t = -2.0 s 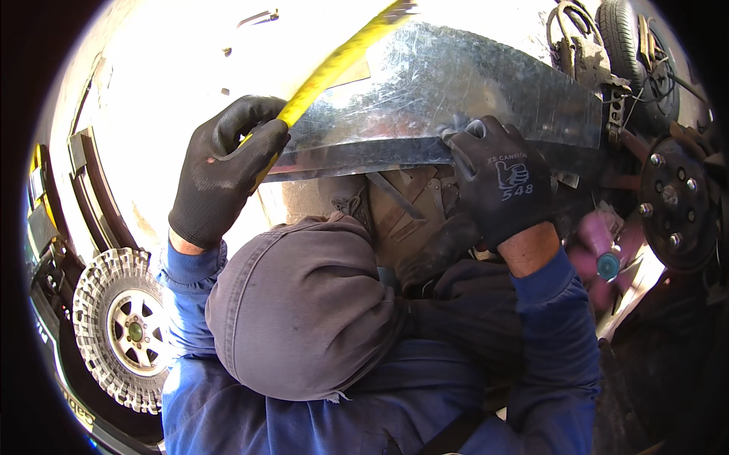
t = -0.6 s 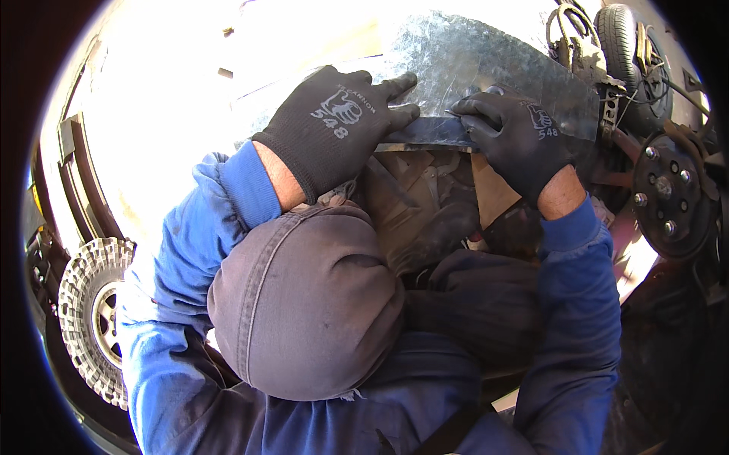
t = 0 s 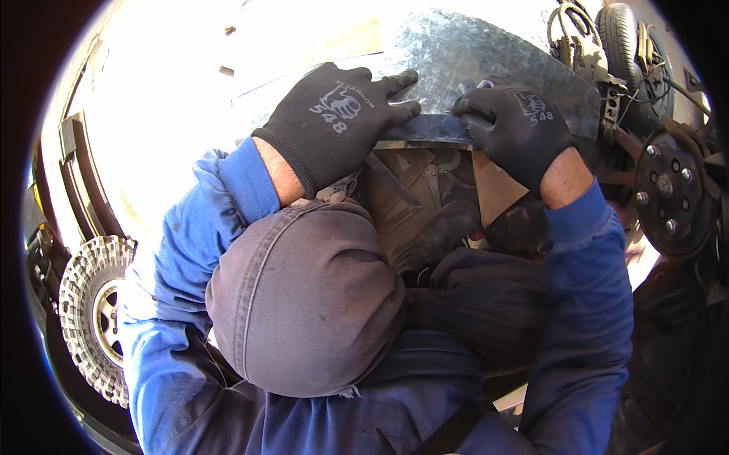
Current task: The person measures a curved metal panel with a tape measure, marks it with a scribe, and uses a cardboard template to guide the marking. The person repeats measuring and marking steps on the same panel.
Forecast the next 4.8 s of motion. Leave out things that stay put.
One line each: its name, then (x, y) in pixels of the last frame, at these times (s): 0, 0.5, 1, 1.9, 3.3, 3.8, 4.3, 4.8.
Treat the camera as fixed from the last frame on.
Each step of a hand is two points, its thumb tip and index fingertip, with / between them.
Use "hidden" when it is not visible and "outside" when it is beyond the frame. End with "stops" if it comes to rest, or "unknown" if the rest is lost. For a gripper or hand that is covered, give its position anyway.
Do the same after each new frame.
blue-handled scribe: (478, 93) (513, 14) (444, 205) (495, 102) (466, 77) stops
tapered cardboard template: (339, 45) (339, 45) (339, 45) (339, 45) (377, 101) stops
left hand: (387, 121)/(405, 106) (374, 117)/(407, 103) (314, 160)/(329, 136) (218, 173)/(217, 165) (265, 123)/(242, 107) (267, 122)/(231, 114) stops
right hand: (468, 116)/(460, 105) (500, 39)/(490, 11) (436, 205)/(436, 195) (466, 108)/(460, 88) (444, 91)/(442, 66) (442, 93)/(450, 65) (441, 95)/(446, 57) (441, 95)/(452, 55)

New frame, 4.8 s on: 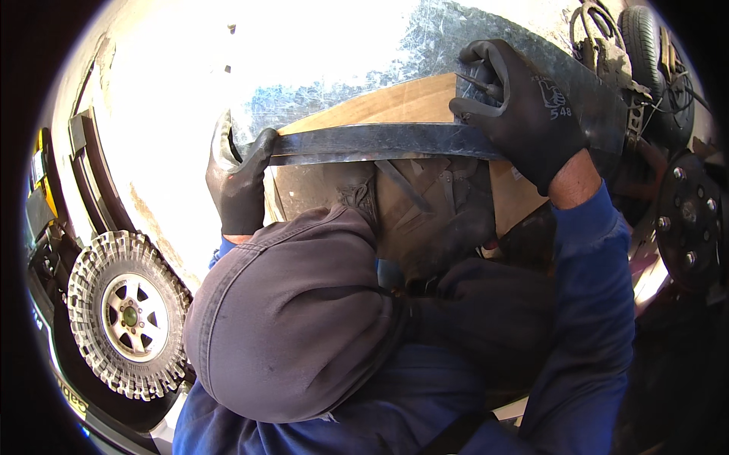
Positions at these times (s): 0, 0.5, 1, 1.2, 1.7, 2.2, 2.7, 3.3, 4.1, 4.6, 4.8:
tapered cardboard template: (385, 107) (375, 110) (375, 112) (380, 110) (389, 110) (378, 110) (380, 109) (378, 108) (397, 102) (404, 102) (407, 101)
left hand: (270, 132)/(235, 114) (280, 150)/(243, 120) (289, 142)/(251, 109) (284, 139)/(258, 112) (289, 160)/(265, 128) (309, 172)/(321, 137) (310, 167)/(326, 133) (280, 124)/(314, 96) (326, 124)/(387, 101) (356, 145)/(384, 111) (365, 147)/(392, 110)
right hand: (456, 101)/(468, 56) (468, 105)/(475, 64) (473, 107)/(477, 66) (469, 106)/(475, 67) (464, 108)/(471, 66) (465, 105)/(470, 72) (467, 104)/(471, 76) (469, 99)/(471, 66) (461, 106)/(467, 71) stops

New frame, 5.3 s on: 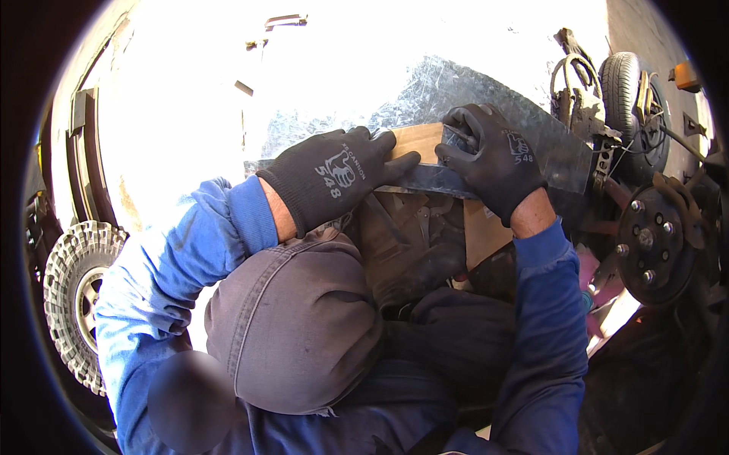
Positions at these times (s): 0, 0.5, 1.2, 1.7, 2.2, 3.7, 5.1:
blue-handled scribe: (465, 136) (466, 137) (468, 136) (473, 135) (516, 119) (457, 118) (472, 117)
left hand: (365, 171)/(418, 154) (364, 178)/(405, 156) (373, 176)/(416, 149) (377, 173)/(417, 159) (392, 176)/(428, 157) (392, 174)/(423, 170) (389, 174)/(424, 165)
right hand: (446, 149)/(456, 121) (444, 149)/(453, 123) (449, 151)/(457, 124) (456, 143)/(459, 119) (502, 136)/(496, 100) (487, 133)/(480, 124) (489, 129)/(479, 118)

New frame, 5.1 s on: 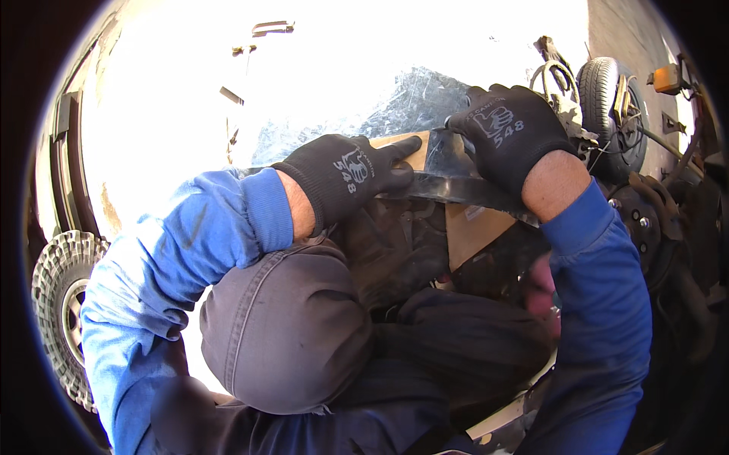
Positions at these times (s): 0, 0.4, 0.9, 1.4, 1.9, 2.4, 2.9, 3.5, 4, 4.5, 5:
blue-handled scribe: (456, 123) (483, 150) (450, 119) (424, 123) (498, 176) (473, 166) (466, 162) (479, 154) (459, 160) (458, 152) (458, 154)
left hand: (377, 178)/(410, 168) (365, 171)/(395, 169) (369, 173)/(401, 170) (364, 170)/(400, 171) (357, 169)/(397, 166) (356, 169)/(396, 167) (363, 175)/(400, 167) (351, 169)/(401, 168) (349, 169)/(400, 167) (363, 175)/(401, 170) (357, 170)/(402, 170)
right hand: (472, 134)/(462, 124) (488, 160)/(481, 139) (469, 134)/(460, 124) (447, 133)/(433, 123) (496, 186)/(496, 164) (467, 175)/(468, 154) (465, 180)/(469, 148) (477, 171)/(480, 139) (441, 171)/(458, 147) stops

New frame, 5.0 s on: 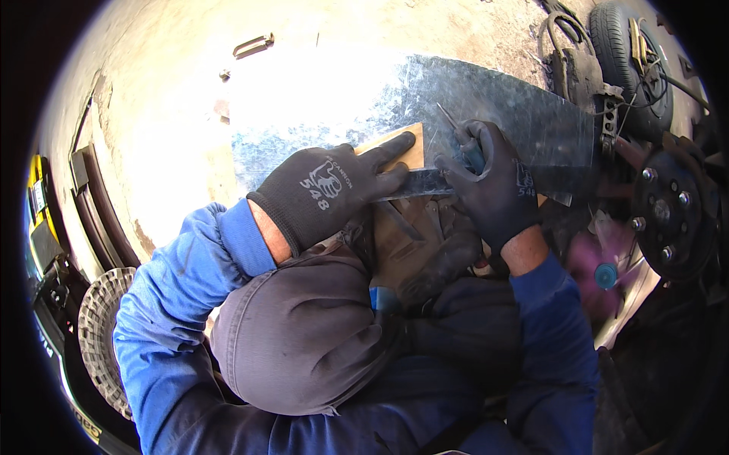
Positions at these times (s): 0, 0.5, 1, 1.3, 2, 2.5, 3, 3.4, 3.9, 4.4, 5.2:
blue-handled scribe: (465, 141) (464, 142) (465, 142) (468, 142) (476, 245) (418, 252) (425, 252) (446, 301) (432, 280) (414, 251) (398, 225)
tapered cardboard template: (386, 144) (388, 143) (386, 144) (391, 148) (390, 151) (367, 163) (271, 258) (304, 230) (299, 213) (298, 213) (299, 220)
left hand: (354, 182)/(403, 172) (349, 184)/(401, 172) (356, 190)/(399, 172) (355, 186)/(402, 171) (359, 181)/(394, 164) (336, 185)/(357, 165) (259, 268)/(257, 257) (303, 248)/(300, 243) (297, 227)/(293, 226) (296, 224)/(285, 207) (270, 246)/(258, 226)
right hand: (445, 163)/(467, 132) (443, 161)/(464, 134) (443, 160)/(463, 131) (448, 160)/(465, 132) (463, 243)/(467, 214) (412, 263)/(415, 237) (426, 271)/(414, 239) (437, 274)/(416, 257) (434, 278)/(416, 251) (441, 240)/(435, 222) (412, 232)/(413, 227)

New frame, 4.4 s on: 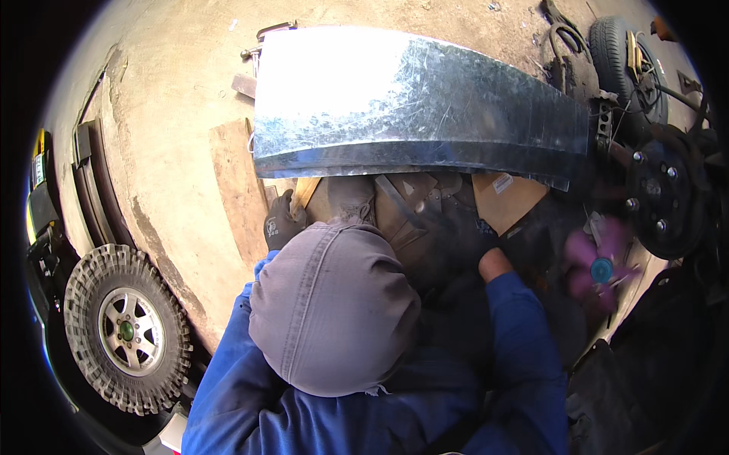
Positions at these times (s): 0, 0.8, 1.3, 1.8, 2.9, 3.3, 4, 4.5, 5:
blue-handled scribe: (417, 235) (399, 217) (406, 215) (455, 198) (444, 173) (449, 169) (451, 168) (449, 168) (456, 170)
steel try square: (398, 200) (398, 200) (401, 193) (479, 140) (459, 120) (456, 116) (459, 122) (457, 119) (453, 118)
left hand: (299, 206)/(290, 189) (272, 224)/(264, 201) (284, 222)/(280, 203) (281, 156)/(280, 130) (398, 194)/(421, 135) (395, 197)/(419, 129) (393, 193)/(419, 130) (391, 188)/(424, 142) (385, 191)/(430, 143)
right hand: (442, 229)/(437, 211) (412, 224)/(414, 219) (425, 226)/(422, 217) (456, 219)/(452, 201) (417, 183)/(414, 184) (419, 177)/(419, 183) (422, 176)/(421, 179) stops

